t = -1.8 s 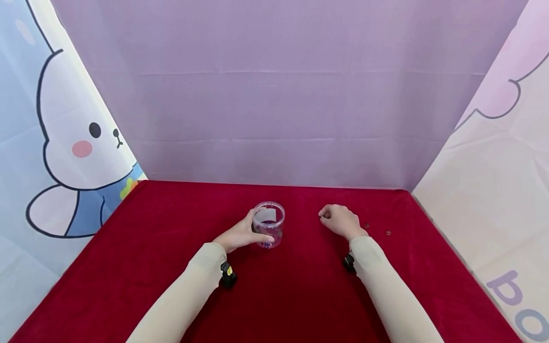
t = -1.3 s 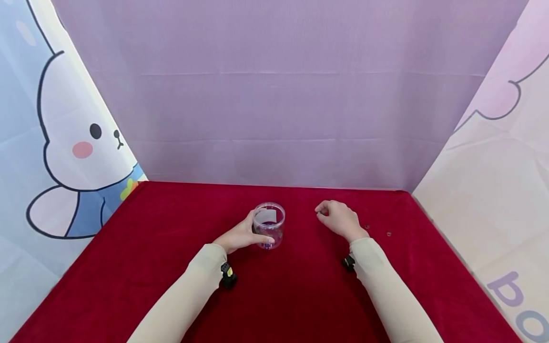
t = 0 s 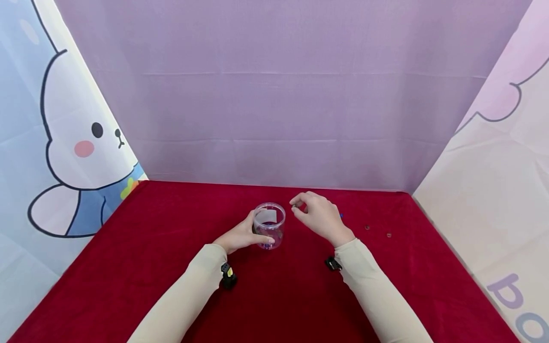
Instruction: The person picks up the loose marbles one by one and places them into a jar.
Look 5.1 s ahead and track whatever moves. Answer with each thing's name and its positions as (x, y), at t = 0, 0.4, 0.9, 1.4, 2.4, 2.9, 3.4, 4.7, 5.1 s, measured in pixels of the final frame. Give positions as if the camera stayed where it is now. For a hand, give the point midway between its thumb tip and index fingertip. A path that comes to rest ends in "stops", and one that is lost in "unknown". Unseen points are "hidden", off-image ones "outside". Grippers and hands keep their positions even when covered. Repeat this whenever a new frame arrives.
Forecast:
greenish glass marble: (297, 204) (288, 208) (283, 213) (283, 214) hidden hidden hidden hidden hidden
right hand: (290, 208) (283, 210) (277, 216) (278, 217) (302, 216) (321, 220) (344, 225) (387, 234) (387, 235)

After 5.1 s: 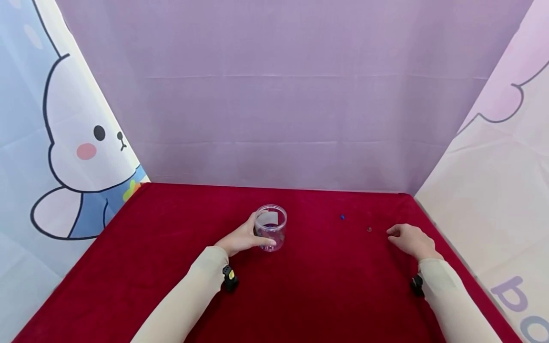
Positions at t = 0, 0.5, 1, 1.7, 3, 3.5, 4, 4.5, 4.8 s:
small clear glass marble: (392, 235) (391, 235) (389, 234) (379, 227) (354, 219) (340, 218) (325, 213) (309, 212) (300, 213)
right hand: (389, 236) (389, 237) (386, 235) (376, 228) (351, 220) (337, 221) (322, 216) (307, 216) (297, 216)

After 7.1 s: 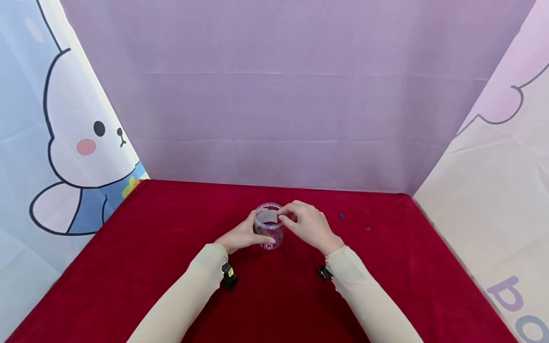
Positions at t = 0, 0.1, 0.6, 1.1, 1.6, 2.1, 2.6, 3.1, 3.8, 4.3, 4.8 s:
right hand: (277, 218) (279, 218) (290, 215) (309, 216) (332, 221) (354, 222) (366, 223) (365, 227) (365, 231) (365, 233) (359, 226)

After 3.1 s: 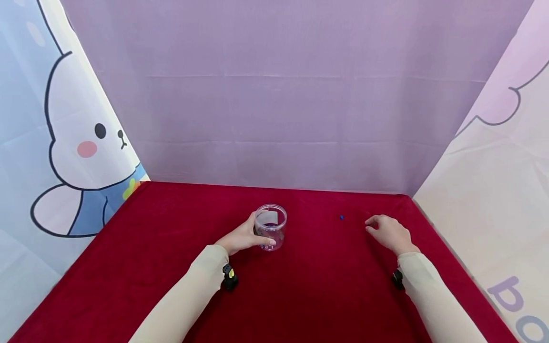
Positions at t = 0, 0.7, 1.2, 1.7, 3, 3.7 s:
small dark glass marble: (368, 231) (369, 230) (368, 230) (362, 224) (333, 214) (312, 220)
right hand: (365, 228) (365, 232) (365, 233) (359, 226) (331, 217) (308, 221)

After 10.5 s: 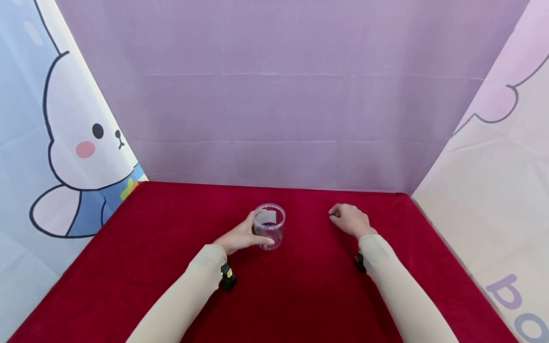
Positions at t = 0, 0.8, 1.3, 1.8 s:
blue marble: (333, 214) (322, 208) (312, 206) (302, 206)
right hand: (329, 216) (317, 211) (308, 209) (299, 209)

